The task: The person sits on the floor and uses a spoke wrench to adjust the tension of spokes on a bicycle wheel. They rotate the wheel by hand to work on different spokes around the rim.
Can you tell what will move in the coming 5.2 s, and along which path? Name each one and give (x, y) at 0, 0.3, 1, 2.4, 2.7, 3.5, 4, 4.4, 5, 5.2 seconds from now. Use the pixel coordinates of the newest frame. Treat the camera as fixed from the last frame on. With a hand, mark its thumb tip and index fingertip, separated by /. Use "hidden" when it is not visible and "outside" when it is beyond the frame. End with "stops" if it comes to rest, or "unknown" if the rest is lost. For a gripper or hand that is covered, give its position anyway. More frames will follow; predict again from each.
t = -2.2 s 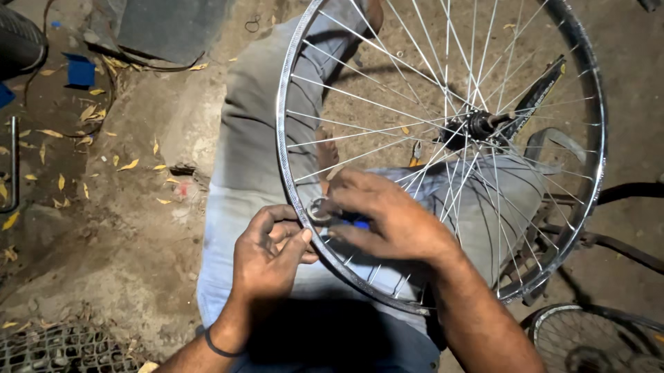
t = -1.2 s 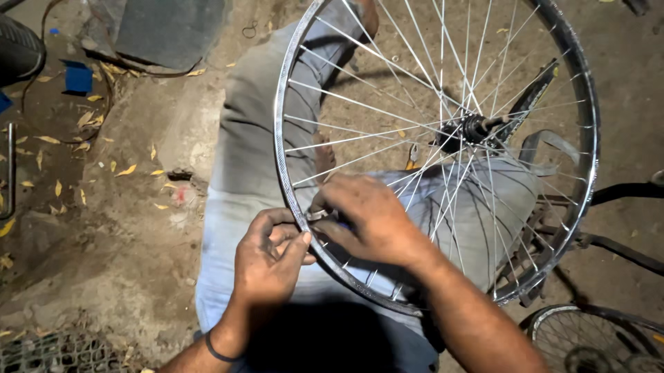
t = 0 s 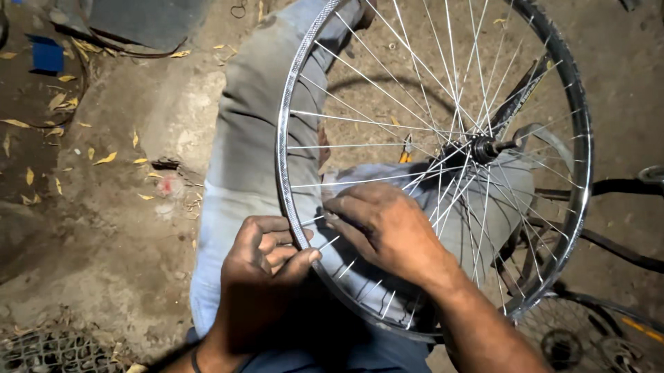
ring-shaped metal spoke wrench: (328, 214) (310, 218) (321, 215) (312, 221) stops
left hand: (313, 258)/(291, 229) (310, 251)/(297, 223) (284, 241)/(275, 220) (297, 241)/(295, 224) stops
right hand: (333, 226)/(331, 204) (313, 218)/(301, 199) (327, 226)/(316, 204) (318, 232)/(318, 197) (320, 242)/(314, 216) (316, 227)/(311, 196) (321, 233)/(325, 199) (323, 237)/(328, 220) (320, 233)/(326, 207) (319, 228)/(319, 202)

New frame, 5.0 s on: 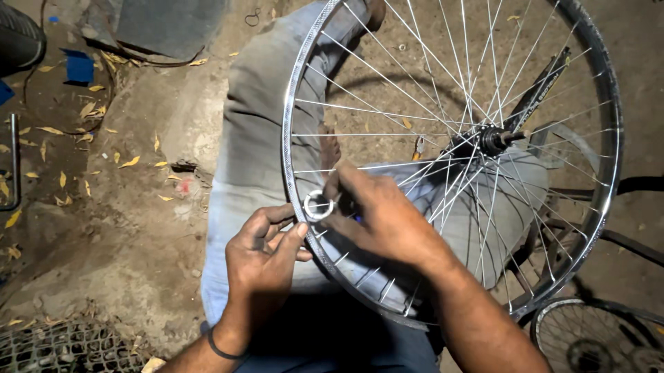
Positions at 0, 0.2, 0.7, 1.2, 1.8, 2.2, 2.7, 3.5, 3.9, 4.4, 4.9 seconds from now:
silver spoked bicycle wheel without tire: (478, 141) (484, 144) (477, 138) (475, 143) (465, 140) (465, 140) (463, 142) (466, 138) (468, 156) (471, 152) (468, 150)
ring-shaped metal spoke wrench: (319, 204) (318, 209) (333, 186) (350, 190) (314, 200) (316, 206) (313, 204) (312, 203) (310, 218) stops
left hand: (302, 225)/(300, 210) (304, 226)/(301, 208) (312, 234)/(290, 202) (303, 201)/(292, 190) (294, 245)/(298, 218) (293, 240)/(297, 213) (293, 237)/(301, 213) (294, 236)/(295, 208) (294, 241)/(294, 213) (293, 246)/(294, 216) (291, 243)/(294, 222)
right hand: (327, 221)/(332, 195) (326, 217)/(326, 191) (339, 207)/(340, 186) (349, 203)/(343, 175) (321, 220)/(308, 202) (321, 213)/(321, 186) (325, 203)/(317, 189) (326, 230)/(313, 186) (313, 219)/(313, 190) (315, 223)/(314, 198) (316, 223)/(311, 194)

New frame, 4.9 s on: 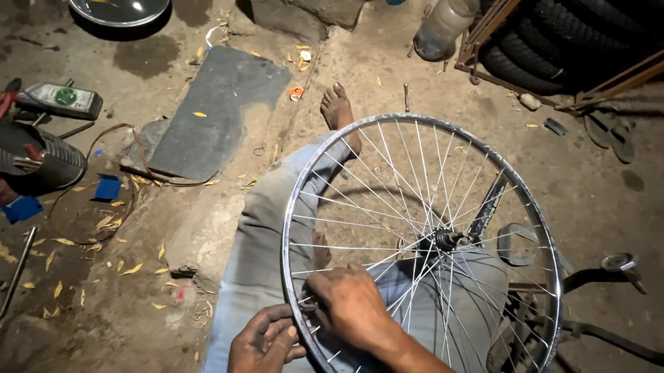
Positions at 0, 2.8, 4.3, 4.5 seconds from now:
silver spoked bicycle wheel without tire: (436, 240) (387, 228) stops
left hand: (290, 331)/(293, 310) (325, 305)/(324, 291) (253, 322)/(251, 317) (264, 322)/(261, 312)
right hand: (313, 306)/(309, 280) (330, 314)/(316, 287) (313, 315)/(303, 303) (304, 312)/(293, 301)

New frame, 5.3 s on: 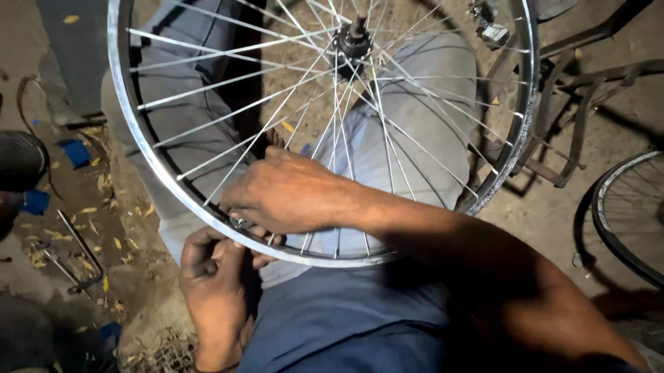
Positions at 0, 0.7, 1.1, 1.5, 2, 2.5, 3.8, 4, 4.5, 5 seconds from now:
silver spoked bicycle wheel without tire: (348, 54) (344, 44) (329, 29) (330, 32) (320, 30) (339, 37) (343, 50) (340, 50) (343, 49) (348, 48)
ring-shaped metal spoke wrench: (242, 221) (240, 196) (228, 200) (228, 199) (217, 163) (245, 150) (253, 155) stops
left hand: (237, 234)/(231, 226) (221, 228)/(223, 218) (215, 223)/(230, 199) (219, 222)/(229, 199) (224, 223)/(220, 215) (227, 228)/(220, 221) (231, 229)/(228, 225) (232, 230)/(231, 226) (238, 231)/(236, 225) (239, 231)/(241, 223)
right hand: (239, 220)/(229, 208) (245, 196)/(229, 184) (233, 197)/(218, 190) (228, 190)/(218, 181) (217, 170)/(208, 144) (255, 172)/(257, 153) (254, 178)/(260, 162) stops

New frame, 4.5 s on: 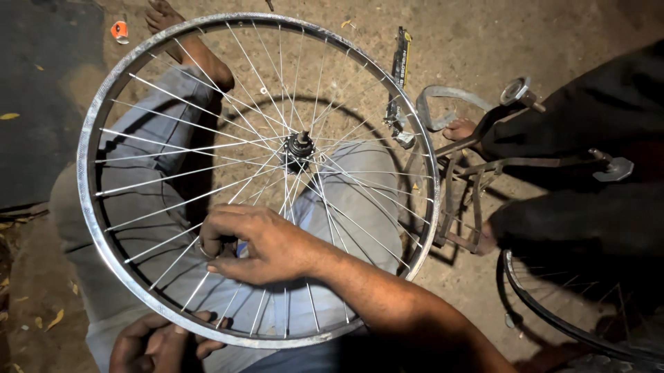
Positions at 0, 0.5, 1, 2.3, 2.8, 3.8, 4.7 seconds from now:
silver spoked bicycle wheel without tire: (287, 156) (291, 156) (290, 154) (303, 168) (304, 163) (283, 159) (261, 177)
ring-shaped metal spoke wrench: (210, 247) (210, 247) (203, 248) (215, 254) (209, 256) (204, 249) (198, 271)
left hand: (176, 324)/(173, 318) (176, 325)/(179, 316) (190, 315)/(186, 308) (211, 309)/(208, 301) (212, 302)/(201, 294) (197, 315)/(186, 300) (196, 313)/(183, 298)
right hand: (214, 268)/(219, 252) (215, 268)/(220, 252) (211, 268)/(213, 250) (219, 277)/(220, 263) (215, 279)/(212, 267) (217, 270)/(196, 239) (211, 286)/(194, 276)

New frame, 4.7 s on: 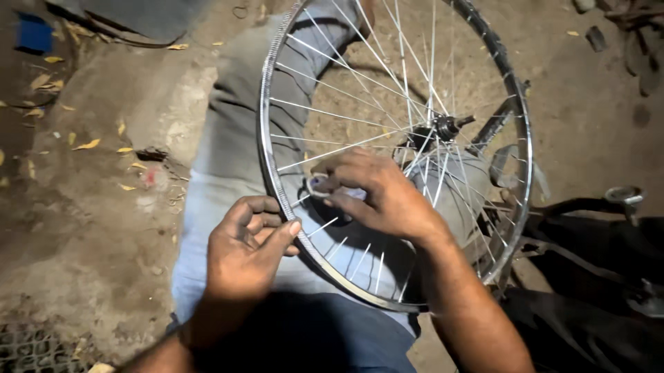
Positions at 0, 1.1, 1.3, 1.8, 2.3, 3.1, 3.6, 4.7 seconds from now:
ring-shaped metal spoke wrench: (320, 185) (299, 197) (300, 201) (302, 204) (298, 199) (331, 170) (330, 172) (307, 191)
right hand: (323, 205)/(315, 188) (314, 211)/(304, 193) (305, 210)/(292, 182) (304, 208)/(300, 182) (305, 216)/(294, 186) (346, 191)/(335, 150) (339, 194)/(329, 146) (309, 212)/(313, 183)

